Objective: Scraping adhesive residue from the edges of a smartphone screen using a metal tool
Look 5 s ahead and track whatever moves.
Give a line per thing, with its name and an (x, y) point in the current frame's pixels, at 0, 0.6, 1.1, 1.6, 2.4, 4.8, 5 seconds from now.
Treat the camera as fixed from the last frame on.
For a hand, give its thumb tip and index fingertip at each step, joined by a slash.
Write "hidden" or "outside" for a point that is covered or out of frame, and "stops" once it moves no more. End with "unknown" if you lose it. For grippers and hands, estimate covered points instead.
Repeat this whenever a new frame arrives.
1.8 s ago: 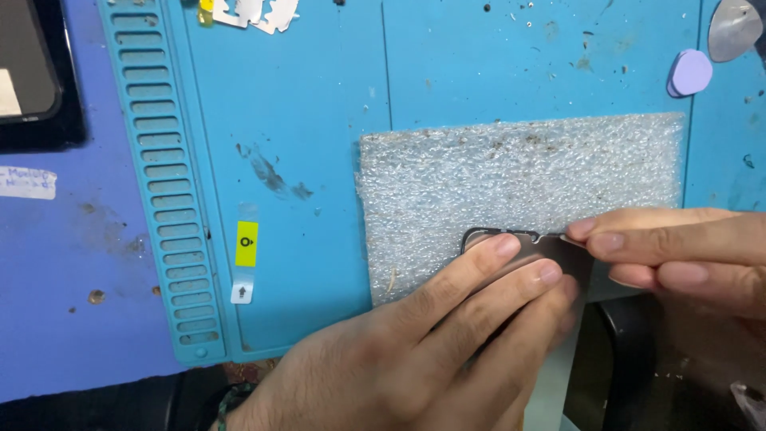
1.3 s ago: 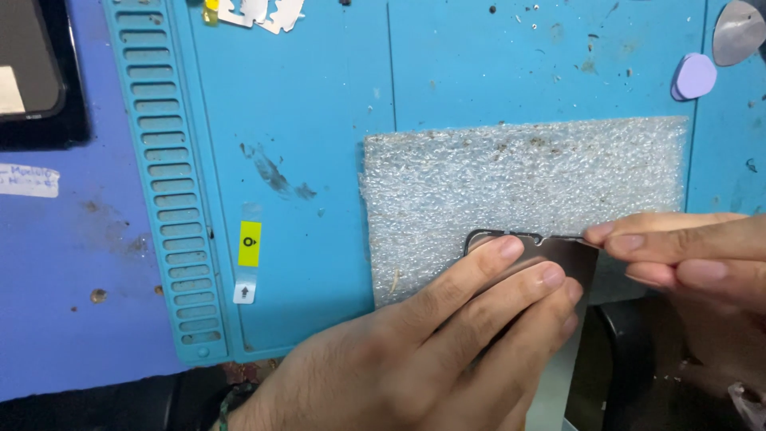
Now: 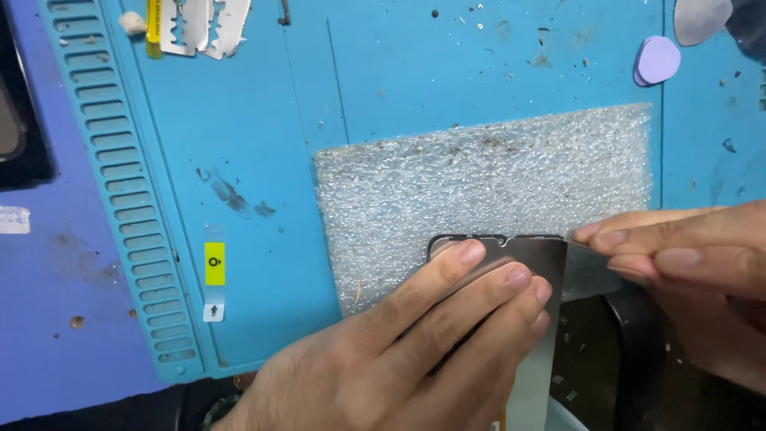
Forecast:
smartphone screen panel: (534, 362) (528, 366) (534, 367) (540, 377) (547, 385) (562, 382) (562, 384)
metal scraping tool: (598, 253) (599, 250) (596, 244) (601, 247) (684, 291) hidden (722, 300)
left hand: (515, 349)/(543, 303) (513, 357)/(544, 309) (519, 347)/(543, 317) (518, 366)/(550, 320) (534, 373)/(557, 334) (546, 361)/(565, 336) (552, 364)/(570, 336)
right hand: (666, 260)/(607, 257) (644, 258)/(625, 247) (605, 236)/(574, 230) (622, 239)/(597, 249) (623, 241)/(610, 250) unknown

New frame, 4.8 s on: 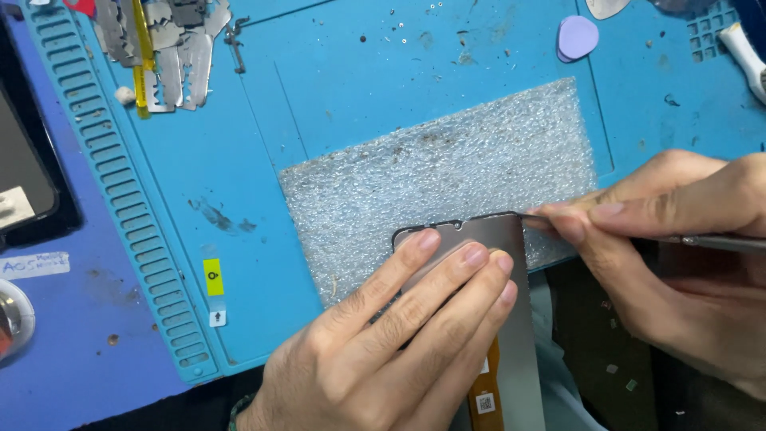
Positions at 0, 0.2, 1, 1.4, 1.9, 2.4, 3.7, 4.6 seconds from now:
metal scraping tool: hidden (675, 246) (665, 244) (676, 255) (669, 243) (671, 244) (671, 261) (670, 259)

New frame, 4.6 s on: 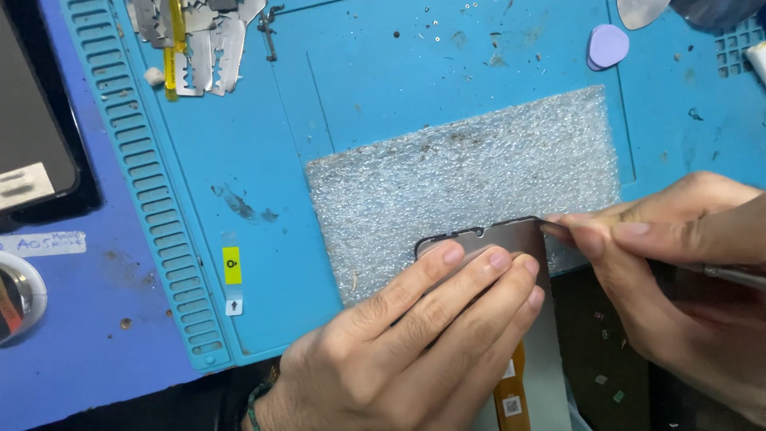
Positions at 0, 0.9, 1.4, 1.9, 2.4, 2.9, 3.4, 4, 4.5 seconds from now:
metal scraping tool: (692, 268) (665, 311) (682, 324) (665, 320) (665, 322) (669, 330) (668, 322) (668, 324) (681, 330)
left hand: (516, 318)/(539, 295) (500, 318)/(531, 295) (513, 327)/(536, 295) (501, 334)/(533, 286) stops
right hand: (587, 213)/(577, 219) (581, 245)/(585, 256) (597, 264)/(588, 263) (585, 260)/(565, 249) (587, 257)/(575, 261) (589, 270)/(600, 264) (592, 262)/(583, 254) (590, 261)/(576, 253) (598, 262)/(584, 259)

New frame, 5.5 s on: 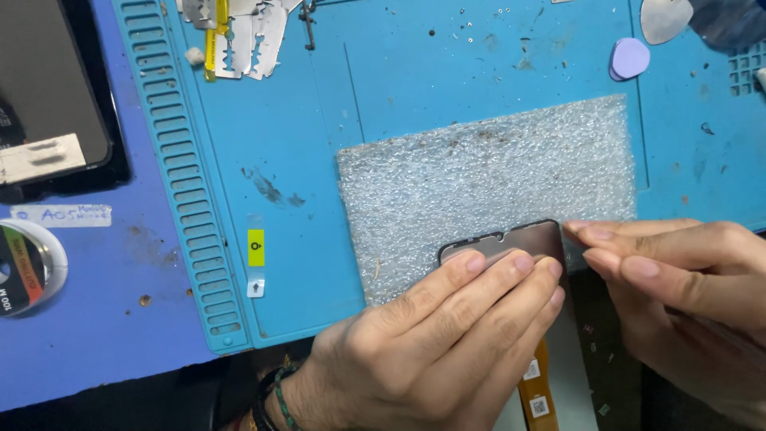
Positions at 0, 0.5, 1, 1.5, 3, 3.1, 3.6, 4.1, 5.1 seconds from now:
smartphone screen panel: (555, 345) (555, 341) (553, 340) (550, 340) (559, 343) (556, 342) (558, 341) (571, 378) (560, 365)
metal scraping tool: (694, 320) (701, 320) (710, 279) (696, 313) (693, 315) (695, 322) (641, 243) (693, 207) (624, 212)
left hand: (536, 322)/(556, 291) (534, 314)/(558, 289) (534, 314)/(556, 287) (531, 325)/(556, 284) (539, 322)/(561, 292) (538, 322)/(558, 291) (549, 334)/(566, 290) (579, 350)/(600, 322) (554, 360)/(581, 309)
right hand: (610, 252)/(594, 264) (617, 245)/(596, 256) (619, 227)/(607, 241) (612, 239)/(593, 244) (605, 251)/(601, 271) (607, 251)/(597, 263) (661, 253)/(626, 230) (610, 225)/(582, 221) (593, 220)/(589, 239)

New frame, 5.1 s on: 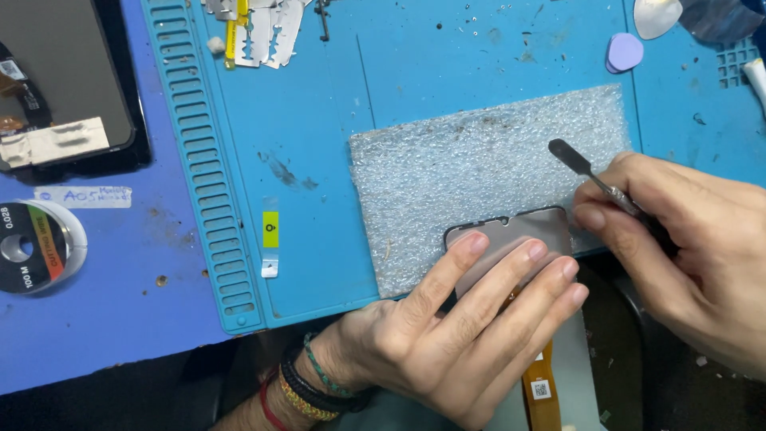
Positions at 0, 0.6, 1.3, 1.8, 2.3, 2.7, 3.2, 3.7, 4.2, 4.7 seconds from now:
smartphone screen panel: (563, 341) (566, 338) (563, 337) (563, 337) (563, 336) (563, 333) (562, 332) (542, 337) (521, 332) (518, 331)
metal scraping tool: (620, 199) (663, 189) (664, 184) (657, 192) (644, 196) (683, 190) (663, 212) (634, 224) (595, 249) (593, 251)
left hand: (557, 336)/(581, 287) (565, 322)/(582, 282) (562, 320)/(578, 284) (560, 317)/(578, 284) (558, 323)/(578, 283) (560, 317)/(577, 283) (554, 314)/(573, 288) (530, 315)/(532, 308) (513, 314)/(516, 298) (510, 310)/(512, 296)
right hand: (591, 207)/(587, 227) (581, 213)/(574, 215) (582, 212)/(578, 215) (577, 221)/(575, 220) (580, 221)/(584, 234) (645, 209)/(650, 197) (690, 204)/(650, 195) (659, 219)/(640, 210) (632, 246)/(628, 243) (633, 242)/(630, 244)

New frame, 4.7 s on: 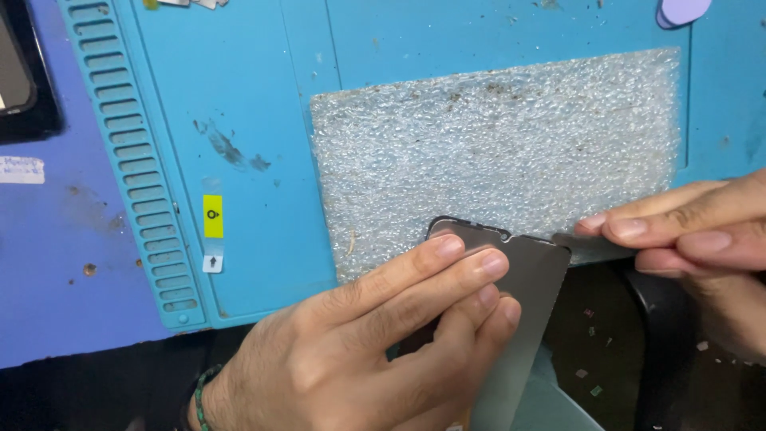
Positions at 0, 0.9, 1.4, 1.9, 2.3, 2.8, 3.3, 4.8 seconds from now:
smartphone screen panel: (512, 359) (507, 361) (509, 370) (517, 373) (525, 376) (521, 372) (508, 369) (477, 376)
metal scraping tool: (616, 251) (614, 246) (593, 234) (602, 239) (620, 250) (618, 244) (579, 236) (573, 205)
left hand: (506, 331)/(509, 313) (486, 332)/(501, 309) (478, 340)/(506, 313) (488, 338)/(516, 313) (493, 338)/(520, 317) (490, 340)/(518, 312) (486, 342)/(507, 312) (458, 328)/(475, 313)
right hand: (670, 245)/(666, 249) (673, 227)/(597, 220) (627, 217)/(640, 234) (692, 243)/(655, 228) (669, 247)/(638, 236) (659, 239)/(651, 234) (620, 227)/(638, 224) (590, 201)/(552, 203)

